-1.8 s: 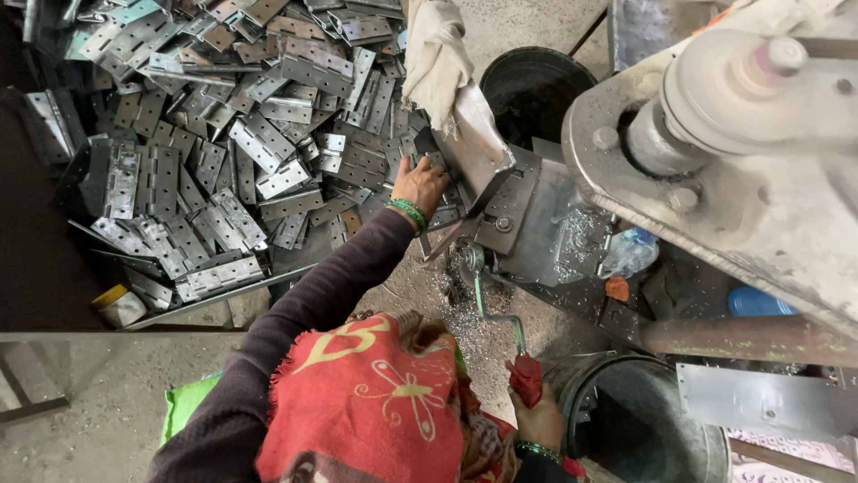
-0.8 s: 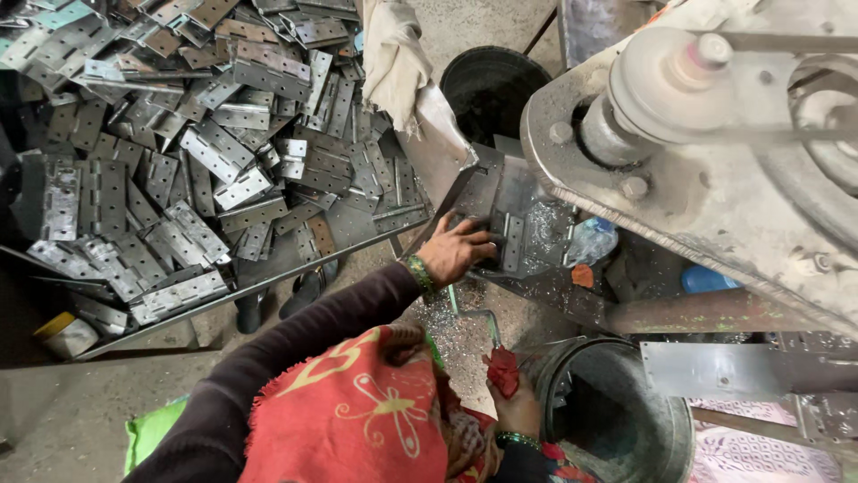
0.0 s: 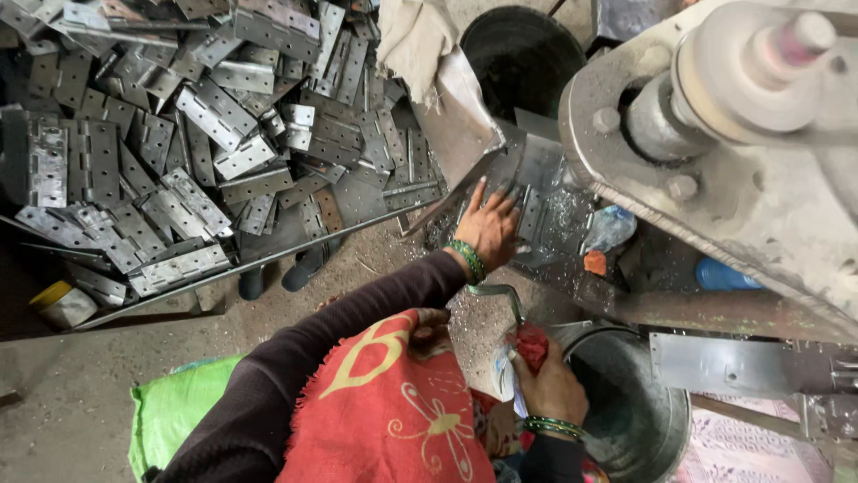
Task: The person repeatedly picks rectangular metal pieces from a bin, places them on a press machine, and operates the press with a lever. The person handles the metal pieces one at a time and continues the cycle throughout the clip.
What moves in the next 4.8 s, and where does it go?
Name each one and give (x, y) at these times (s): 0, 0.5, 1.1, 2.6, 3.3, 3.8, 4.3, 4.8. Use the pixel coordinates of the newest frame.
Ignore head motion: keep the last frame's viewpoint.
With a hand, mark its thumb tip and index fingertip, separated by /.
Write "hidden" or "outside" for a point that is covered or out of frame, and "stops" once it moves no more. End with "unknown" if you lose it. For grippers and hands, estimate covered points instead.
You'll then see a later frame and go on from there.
bent metal lever with red cloth grip: (530, 342) (531, 342) (527, 344) (507, 348) (507, 347) (532, 344) (503, 355) (501, 357)
steel hinge with holes: (524, 215) (522, 221) (524, 222) (535, 186) (541, 173) (526, 227) (519, 245) (536, 243)
left hand: (511, 247)/(515, 211) (500, 251)/(508, 227) (503, 251)/(509, 226) (508, 225)/(521, 201) (514, 200)/(524, 180) (520, 268)/(519, 228) (498, 256)/(520, 250) (535, 270)/(541, 244)
right hand: (511, 359)/(546, 346) (518, 369)/(549, 354) (512, 363)/(546, 356) (498, 371)/(529, 355) (493, 366)/(523, 355) (522, 372)/(551, 356) (490, 366)/(516, 359) (492, 380)/(516, 372)

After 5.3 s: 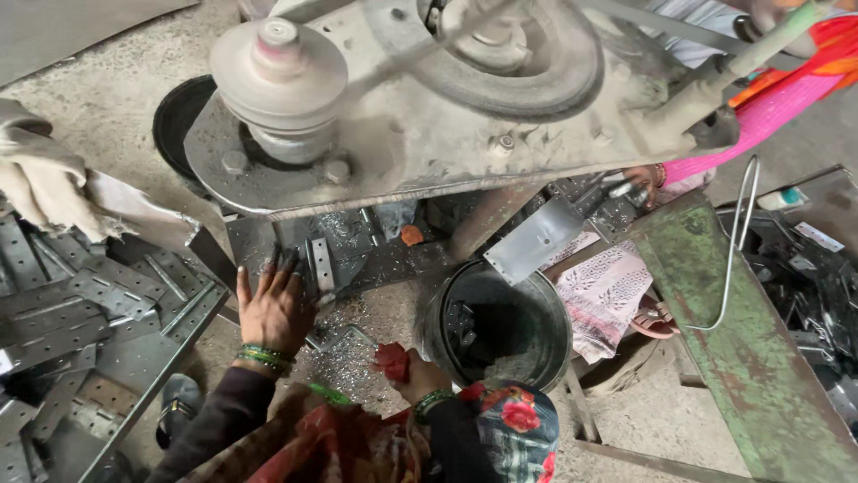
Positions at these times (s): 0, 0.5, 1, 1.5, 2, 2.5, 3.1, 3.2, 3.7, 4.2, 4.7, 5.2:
bent metal lever with red cloth grip: (389, 358) (388, 348) (390, 344) (390, 330) (394, 336) (390, 346) (391, 346) (392, 345) (389, 345) (390, 345) (395, 331) (395, 341)
steel hinge with holes: (312, 267) (299, 241) (295, 240) (300, 241) (299, 246) (300, 242) (296, 229) (295, 229) (292, 214) (292, 212) (293, 206) (290, 201)
left hand: (313, 301)/(300, 261) (314, 267)/(291, 237) (307, 274)/(293, 253) (310, 269)/(296, 248) (303, 279)/(295, 258) (306, 279)/(299, 259) (305, 277)/(300, 263) (306, 282)/(302, 269) (306, 269)/(299, 253) (303, 271)/(293, 252) (301, 261)/(299, 235) (315, 273)/(310, 249)
right hand: (391, 382)/(408, 355) (386, 369)/(401, 333) (393, 367)/(406, 330) (384, 356)/(411, 325) (389, 358)/(411, 326) (384, 368)/(405, 335) (390, 369)/(410, 339) (394, 368)/(411, 336) (390, 369)/(405, 338) (392, 367)/(407, 333) (405, 362)/(416, 326) (400, 365)/(411, 335)

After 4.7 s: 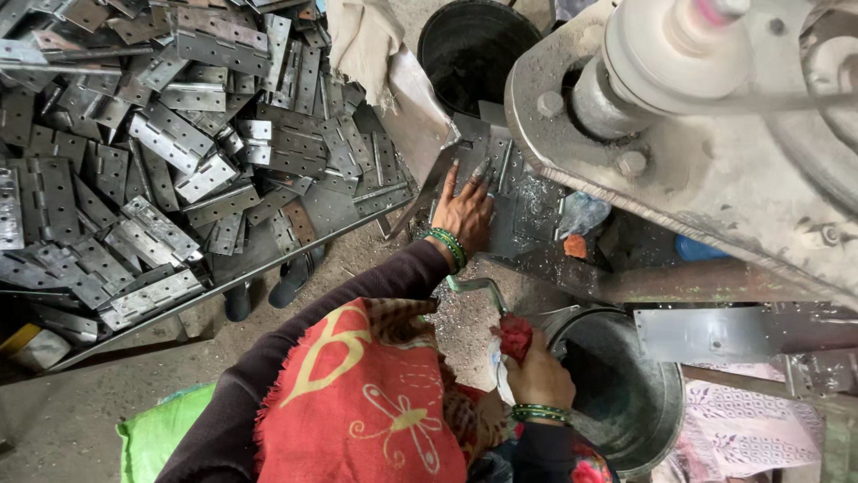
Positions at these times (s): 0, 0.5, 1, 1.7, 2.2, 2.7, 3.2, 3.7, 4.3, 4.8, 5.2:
bent metal lever with red cloth grip: (512, 331) (502, 337) (495, 338) (497, 336) (495, 336) (494, 334) (498, 337) (501, 334) (496, 337) (508, 335) (508, 334)
steel hinge with holes: (347, 148) (347, 148) (347, 148) (336, 137) (346, 158) (474, 204) (490, 216) (495, 203) stops
left hand: (479, 220)/(490, 195) (482, 237)/(490, 213) (435, 257)/(450, 234) (337, 164)/(350, 148) (341, 168)/(357, 156) (469, 201)/(465, 189) (481, 243)/(479, 220) (484, 231)/(484, 202) (483, 228)/(482, 212) (476, 234)/(478, 218) (479, 234)/(479, 219)
right hand: (505, 363)/(533, 340) (495, 361)/(520, 343) (487, 360)/(511, 339) (489, 359)/(514, 336) (487, 360)/(509, 342) (485, 356)/(507, 339) (487, 355)/(514, 336) (488, 348)/(519, 324) (484, 351)/(515, 343) (493, 351)/(523, 339) (498, 355)/(527, 335)

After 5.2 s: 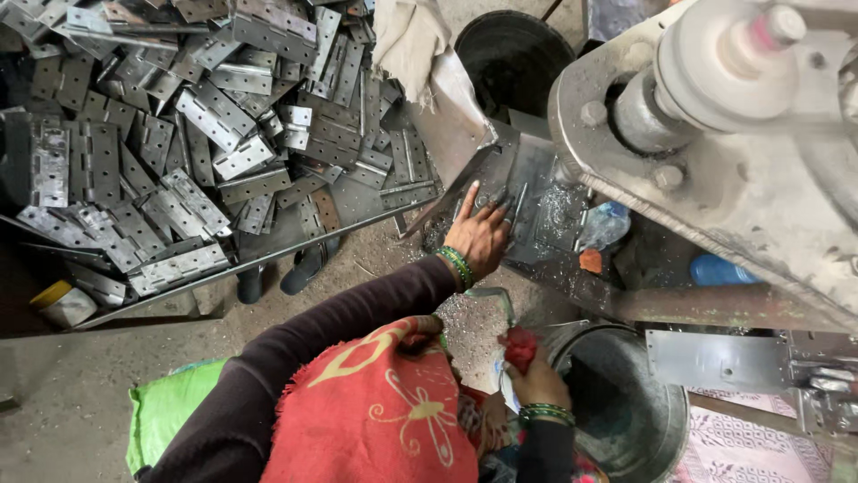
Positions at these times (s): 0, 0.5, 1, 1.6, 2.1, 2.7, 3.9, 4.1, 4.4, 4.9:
steel hinge with holes: (517, 209) (522, 200) (529, 183) (529, 182) (532, 172) (521, 204) (511, 213) (517, 217) (519, 210) (526, 199)
left hand: (500, 239)/(501, 225) (507, 226)/(512, 210) (508, 209)/(519, 191) (502, 212)/(513, 198) (513, 195)/(518, 184) (511, 246)/(517, 210) (505, 250)/(511, 215) (518, 245)/(513, 211) (513, 234)/(513, 207) (510, 227)/(514, 207)

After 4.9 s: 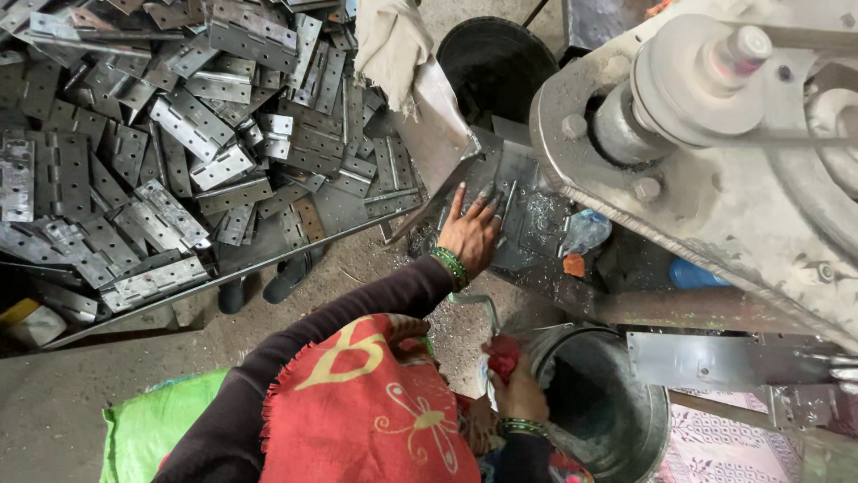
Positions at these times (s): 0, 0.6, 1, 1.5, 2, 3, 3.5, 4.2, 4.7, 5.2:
steel hinge with holes: (508, 208) (508, 208) (507, 206) (511, 196) (511, 191) (515, 176) (516, 178) hidden hidden hidden
steel hinge with holes: (391, 164) (391, 164) (391, 164) (391, 164) (391, 164) (391, 164) (391, 164) (391, 164) (387, 145) (376, 164)
left hand: (493, 236)/(496, 216) (485, 248)/(491, 226) (484, 248)/(487, 230) (487, 243)/(490, 222) (486, 246)/(489, 227) (494, 241)/(495, 217) (495, 245)/(499, 231) (416, 242)/(423, 222) (396, 167)/(380, 128) (379, 161)/(361, 154)
right hand: (490, 371)/(521, 351) (494, 374)/(525, 350) (490, 371)/(519, 353) (479, 368)/(506, 354) (479, 369)/(507, 355) (506, 373)/(534, 353) (485, 373)/(512, 355) (479, 371)/(500, 360) stops

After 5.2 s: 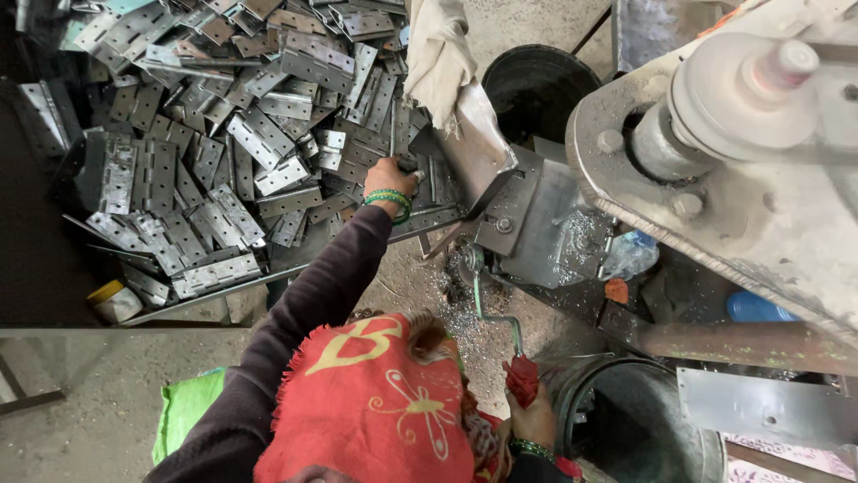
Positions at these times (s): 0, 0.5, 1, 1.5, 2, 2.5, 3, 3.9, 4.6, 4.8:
steel hinge with holes: (417, 178) (434, 195) (421, 178) (391, 201) (396, 204) (397, 205) (406, 198) (394, 206) (532, 260) (536, 243)
left hand: (420, 176)/(404, 169) (409, 206)/(429, 190) (409, 179)/(414, 166) (378, 215)/(376, 188) (390, 220)/(401, 195) (387, 220)/(406, 205) (400, 213)/(418, 202) (394, 215)/(399, 199) (523, 285)/(528, 247) (519, 269)/(519, 241)
right hand: (508, 392)/(529, 379) (507, 393)/(529, 383) (507, 392)/(528, 381) (507, 393)/(529, 382) (497, 364)/(521, 349) (500, 364)/(522, 350) (502, 383)/(524, 367) (505, 388)/(527, 378) (503, 385)/(527, 379) (517, 389)/(543, 378)

